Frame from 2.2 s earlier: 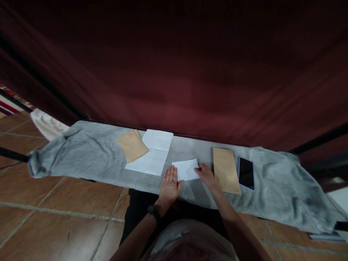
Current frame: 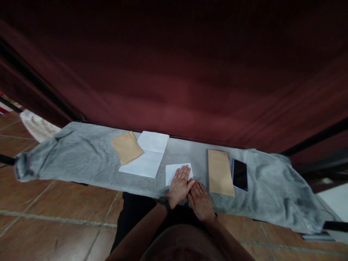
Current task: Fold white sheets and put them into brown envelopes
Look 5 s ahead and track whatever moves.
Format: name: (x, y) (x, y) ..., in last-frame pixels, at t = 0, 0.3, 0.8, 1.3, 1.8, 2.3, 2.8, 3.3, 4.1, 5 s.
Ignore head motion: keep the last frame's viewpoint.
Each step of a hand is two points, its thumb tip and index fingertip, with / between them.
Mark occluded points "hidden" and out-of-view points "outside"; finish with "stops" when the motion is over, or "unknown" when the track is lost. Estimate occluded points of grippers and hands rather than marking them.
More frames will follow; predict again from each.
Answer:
left hand: (193, 181)/(191, 169) (180, 176)/(178, 164) (179, 185)/(180, 174) (171, 183)/(179, 179) (169, 166)/(172, 163) (182, 178)/(183, 167) (176, 181)/(172, 168) (179, 192)/(180, 179) (173, 172)/(177, 165) (171, 165)/(172, 160)
right hand: (190, 194)/(187, 184) (191, 194)/(190, 183) (189, 174)/(188, 165) (198, 175)/(190, 166) (192, 171)/(190, 174) (184, 172)/(184, 165) (188, 178)/(191, 167) (179, 183)/(182, 171) (186, 183)/(190, 171) (193, 168)/(190, 166)

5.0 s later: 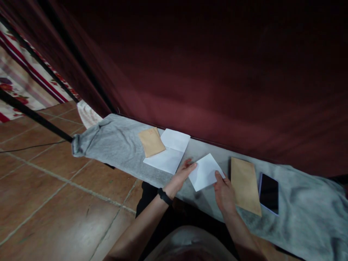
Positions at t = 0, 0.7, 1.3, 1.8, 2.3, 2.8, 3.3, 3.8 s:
folded white sheet: (206, 172) (199, 180) stops
brown envelope: (152, 142) (152, 142) (152, 142) (152, 141) (165, 153) (171, 173) (185, 180) (188, 179)
left hand: (193, 165)/(193, 160) (192, 175)/(197, 172) (156, 158)/(157, 154) (153, 155)/(155, 155) (170, 171)/(173, 171) (188, 193)/(193, 189) (185, 199)/(193, 170) (192, 194)/(198, 170)
right hand: (217, 173)/(212, 170) (211, 182)/(209, 176) (198, 183)/(200, 172) (198, 182)/(200, 171) (190, 175)/(190, 168) (188, 178)/(187, 174) (201, 181)/(197, 176) (212, 182)/(210, 175)

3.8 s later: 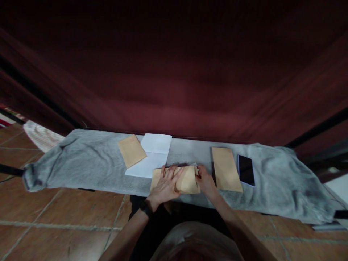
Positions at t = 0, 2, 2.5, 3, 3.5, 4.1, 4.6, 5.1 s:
folded white sheet: (192, 165) (192, 165) (192, 165) (187, 176) (197, 162) (195, 173) stops
brown envelope: (175, 180) (184, 192) (175, 186) (162, 186) (162, 185) (161, 187) (164, 186) (171, 187)
left hand: (181, 193)/(183, 169) (182, 204)/(188, 178) (172, 194)/(178, 174) (162, 195)/(156, 175) (163, 195)/(156, 175) (163, 196)/(157, 175) (166, 197)/(159, 175) (176, 198)/(172, 174)

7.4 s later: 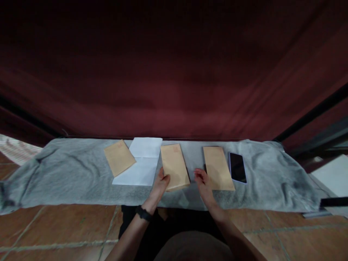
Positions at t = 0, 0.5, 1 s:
right hand: (196, 175)/(193, 172) (184, 180)/(179, 171) (185, 177)/(180, 174)

